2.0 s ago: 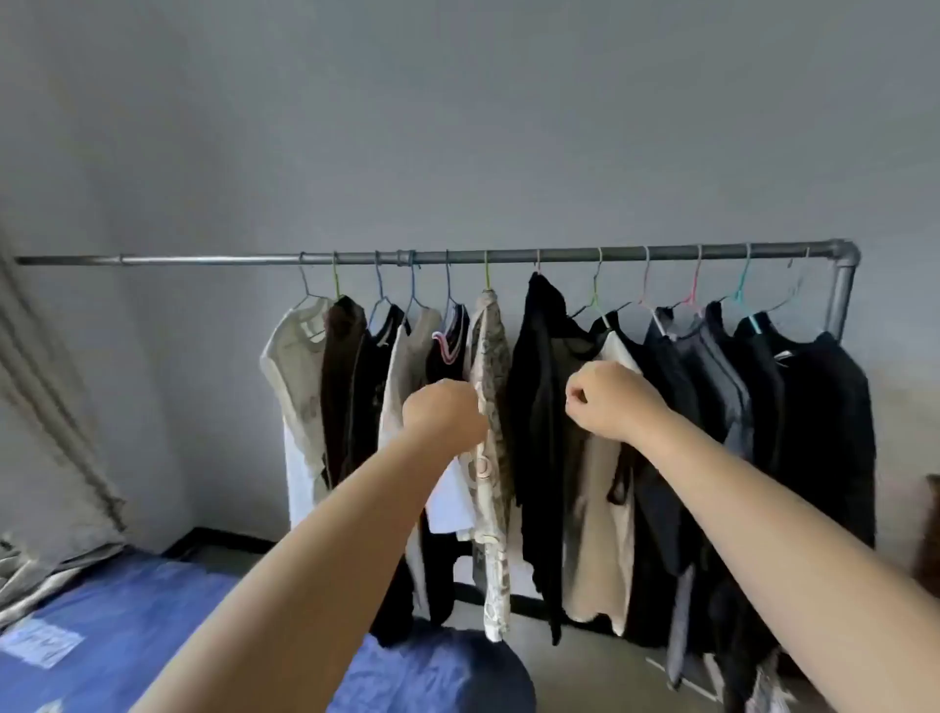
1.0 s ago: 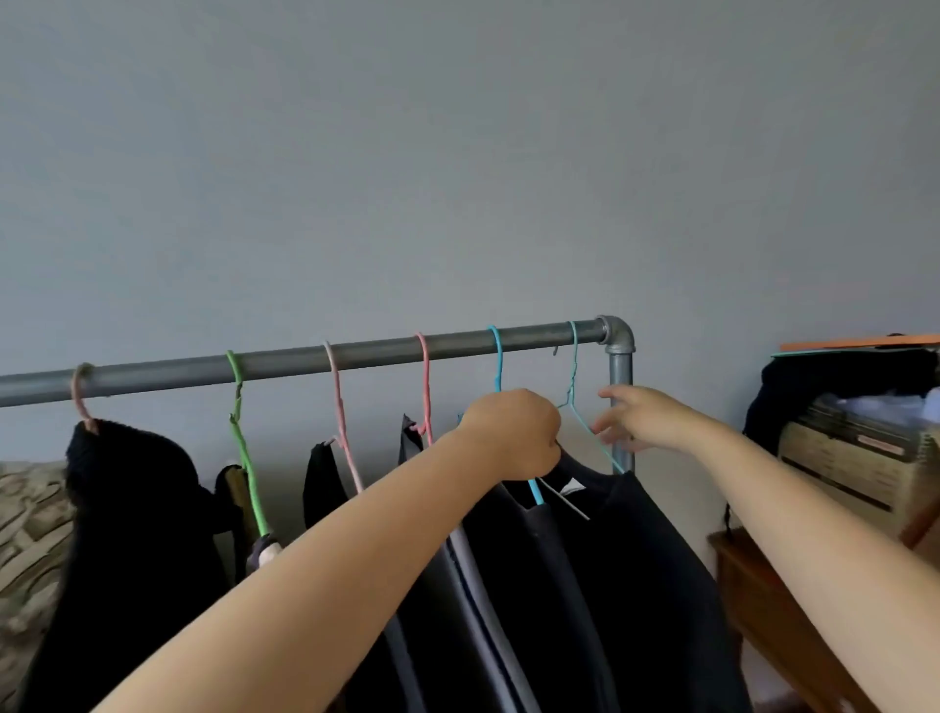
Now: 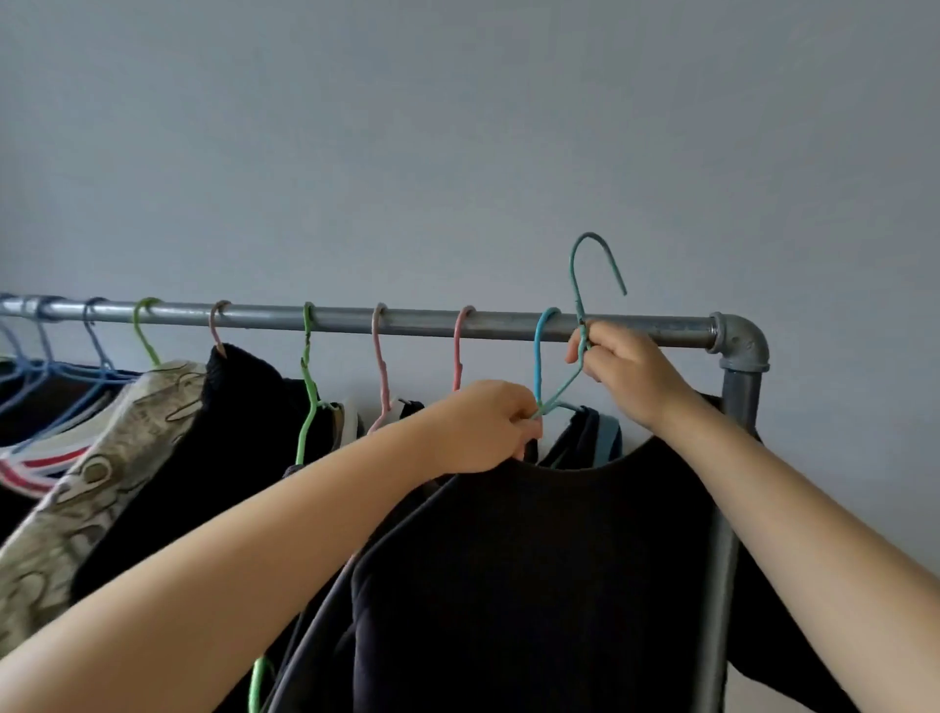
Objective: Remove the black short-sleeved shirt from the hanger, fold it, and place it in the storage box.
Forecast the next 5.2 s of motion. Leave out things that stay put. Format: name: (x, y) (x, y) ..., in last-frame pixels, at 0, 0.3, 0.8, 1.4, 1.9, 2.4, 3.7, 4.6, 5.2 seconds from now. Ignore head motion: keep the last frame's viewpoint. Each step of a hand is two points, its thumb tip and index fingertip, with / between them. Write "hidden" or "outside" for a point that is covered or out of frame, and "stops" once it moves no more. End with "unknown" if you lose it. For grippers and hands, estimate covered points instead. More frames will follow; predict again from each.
black short-sleeved shirt: (543, 603) (442, 687) hidden hidden hidden hidden hidden hidden hidden
teal wire hanger: (579, 368) (337, 416) hidden hidden hidden hidden outside outside outside
left hand: (543, 412)/(536, 433) (304, 492)/(288, 535) unknown
right hand: (583, 346)/(567, 363) (364, 368)/(349, 404) unknown

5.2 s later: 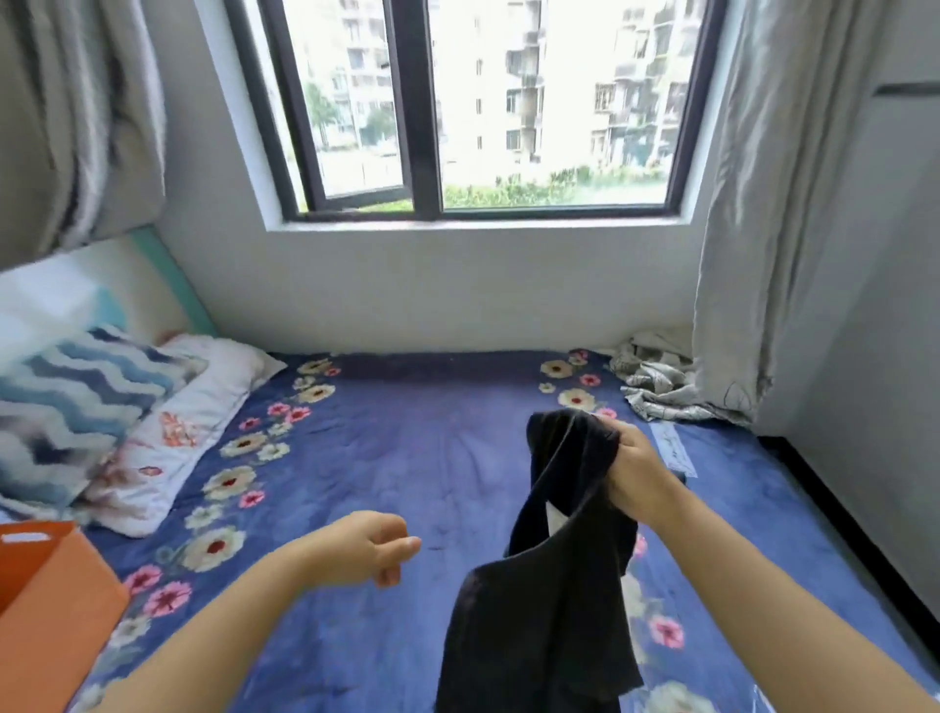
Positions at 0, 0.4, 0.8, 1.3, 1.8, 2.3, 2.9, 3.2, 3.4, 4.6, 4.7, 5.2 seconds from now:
black short-sleeved shirt: (546, 610) (605, 498) (550, 515) (458, 483) (436, 464) (461, 559) (414, 663) outside outside outside outside (331, 632)
left hand: (420, 537)/(401, 561) (502, 399)/(493, 332) (522, 242)/(554, 243) (435, 154)/(489, 153) (301, 155)/(310, 189) (325, 402)/(378, 378) (229, 568)/(295, 513) (250, 466)/(260, 490) outside (200, 556)/(198, 547) (227, 535)/(210, 540) (293, 493)/(282, 498)
right hand: (559, 424)/(551, 440) (626, 123)/(662, 145) (722, 170)/(670, 147) (571, 450)/(560, 373) (527, 376)/(537, 378) (627, 286)/(631, 268) (601, 388)/(552, 341) (538, 633)/(533, 542) (515, 700)/outside (440, 531)/(439, 533) (442, 529)/(435, 528) (447, 494)/(460, 493)

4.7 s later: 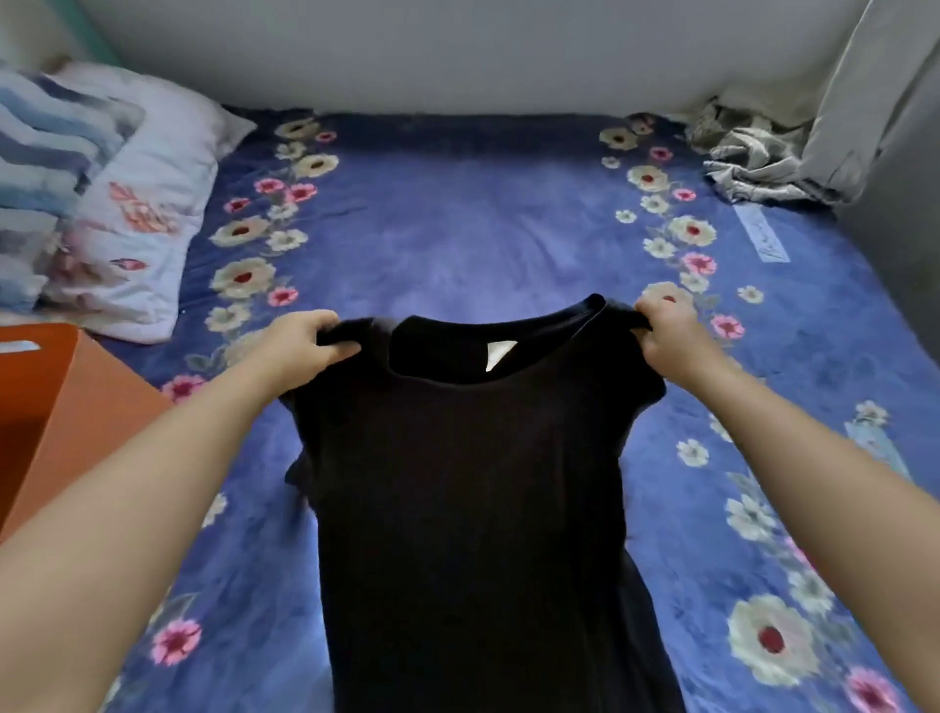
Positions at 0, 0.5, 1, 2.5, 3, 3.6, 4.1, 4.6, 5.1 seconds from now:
black short-sleeved shirt: (473, 544) (472, 442) (474, 466) (485, 435) (484, 425) (481, 425) (471, 446) (472, 440) (517, 406)
left hand: (353, 345)/(338, 351) (376, 297)/(359, 304) (393, 348)/(376, 351) (475, 361)/(457, 335) (448, 341)/(427, 318) (449, 344)/(423, 322) (441, 346)/(423, 324) (539, 363)/(529, 345) (551, 366)/(525, 348)
right hand: (641, 327)/(637, 326) (572, 294)/(589, 292) (536, 335)/(553, 333) (603, 324)/(613, 327) (557, 310)/(564, 304) (503, 303)/(503, 298) (637, 342)/(629, 361) (707, 360)/(697, 358) (667, 347)/(661, 347)

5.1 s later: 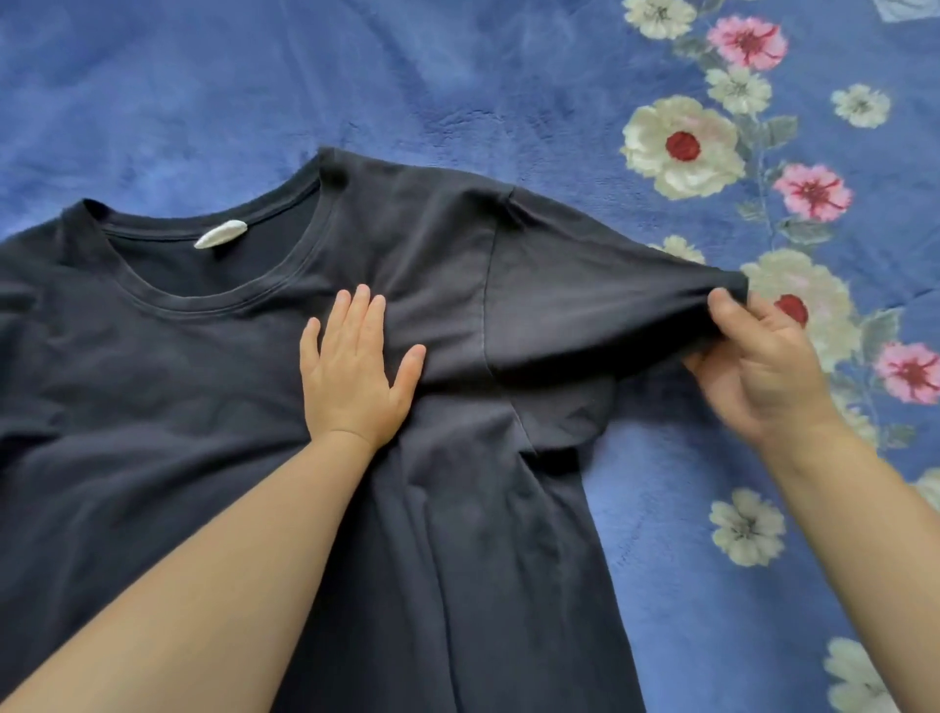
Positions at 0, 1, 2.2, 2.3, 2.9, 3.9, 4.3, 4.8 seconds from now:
black short-sleeved shirt: (294, 515) (291, 544) (333, 520) (340, 530) (348, 539) (316, 543) (315, 530) (334, 527)
left hand: (418, 344)/(372, 295) (430, 349)/(375, 290) (402, 356)/(370, 299) (405, 354)/(377, 308) (406, 345)/(378, 289) (185, 436)/(163, 394) (193, 431)/(163, 390) (197, 432)/(156, 385)
right hand: (712, 286)/(690, 282) (681, 386)/(711, 326) (595, 190)/(609, 199) (583, 201)/(599, 204) (633, 312)/(634, 302) (353, 495)/(381, 391) (326, 298)/(383, 297) (312, 251)/(349, 262)

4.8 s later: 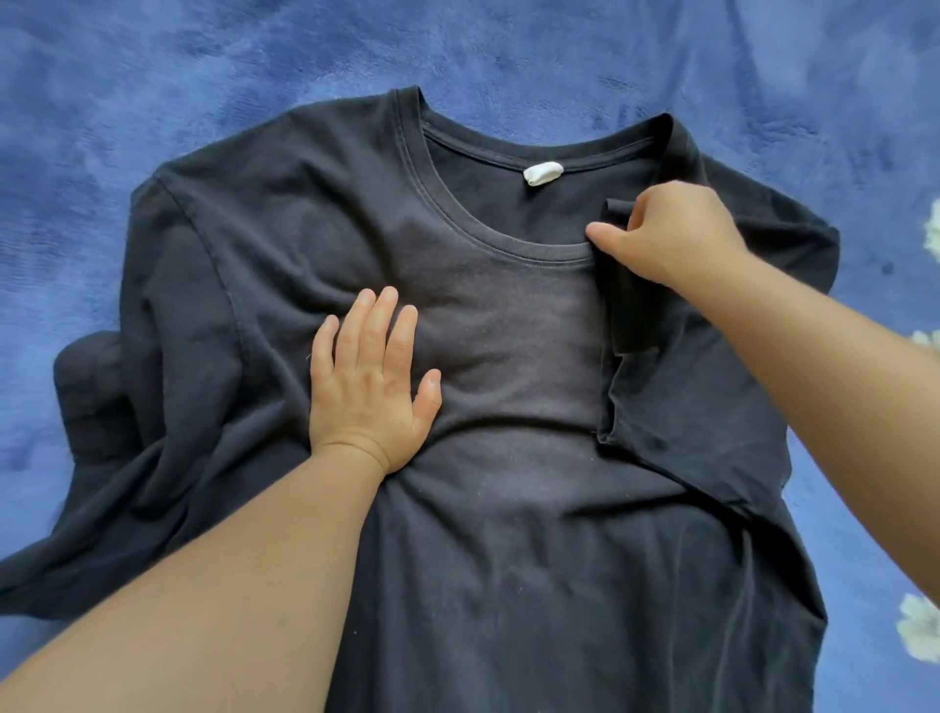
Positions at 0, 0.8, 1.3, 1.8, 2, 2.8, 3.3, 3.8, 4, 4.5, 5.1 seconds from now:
black short-sleeved shirt: (514, 492) (517, 476) (504, 491) (500, 498) (502, 501) (492, 502) (492, 502) (475, 547) (455, 547) (465, 527) (490, 540)
left hand: (427, 364)/(396, 302) (426, 364)/(398, 300) (424, 361)/(397, 300) (424, 359)/(396, 298) (425, 359)/(395, 298) (442, 361)/(409, 302) (113, 350)/(63, 339) (23, 316)/outside outside outside (175, 385)/(171, 357)
right hand: (593, 218)/(635, 245) (580, 195)/(590, 210) (594, 396)/(651, 423) (591, 393)/(615, 441) (652, 402)/(648, 354) (541, 450)/(573, 388) (395, 451)/(445, 370) (344, 436)/(394, 365) (342, 435)/(393, 365) (347, 429)/(388, 372) (565, 386)/(530, 388)

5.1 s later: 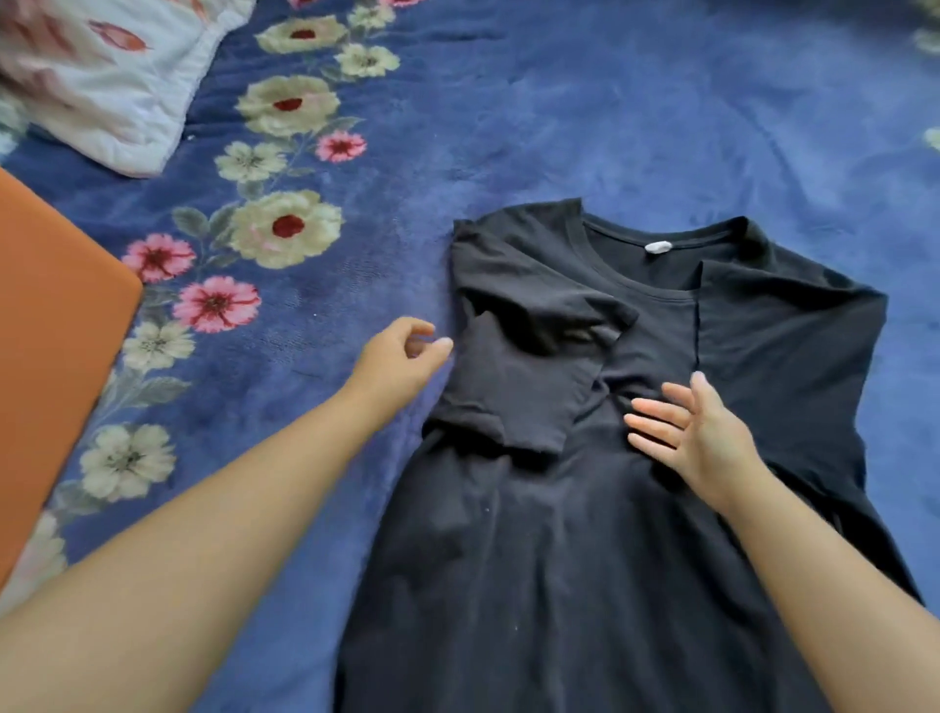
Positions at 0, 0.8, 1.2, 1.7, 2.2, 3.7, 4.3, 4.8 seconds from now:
black short-sleeved shirt: (624, 492) (627, 509) (626, 498) (626, 487) (614, 461) (604, 460) (598, 460) (596, 518)
left hand: (450, 342)/(439, 333) (451, 465)/(411, 482) (443, 428)/(406, 457) (434, 404)/(410, 446) (465, 388)/(461, 389) (434, 397)/(428, 368) (427, 410)/(421, 374) (413, 514)/(401, 483)
right hand: (685, 372)/(655, 380) (631, 414)/(634, 378) (589, 333)/(600, 309) (472, 232)/(488, 188) (480, 203)/(467, 204) (541, 288)/(582, 266) (548, 346)/(589, 338) (553, 458)/(577, 411)

